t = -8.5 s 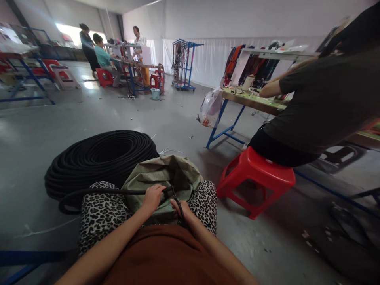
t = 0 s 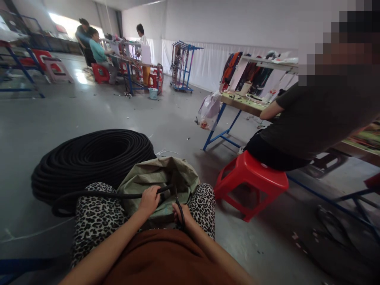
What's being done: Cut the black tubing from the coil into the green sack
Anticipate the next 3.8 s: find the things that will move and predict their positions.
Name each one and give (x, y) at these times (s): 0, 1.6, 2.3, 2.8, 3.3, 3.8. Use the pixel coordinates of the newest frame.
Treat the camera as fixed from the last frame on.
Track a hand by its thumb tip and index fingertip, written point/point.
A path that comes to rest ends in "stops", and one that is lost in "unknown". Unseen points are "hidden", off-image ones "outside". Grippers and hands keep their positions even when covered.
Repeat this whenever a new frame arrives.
black-handled scissors: (178, 203) (192, 196) (207, 203) (200, 202) (180, 204) (178, 203)
right hand: (172, 202)/(173, 211) (191, 199)/(192, 201) (206, 213)/(203, 205) (197, 207)/(197, 208) (175, 204)/(178, 212) (172, 203)/(175, 210)

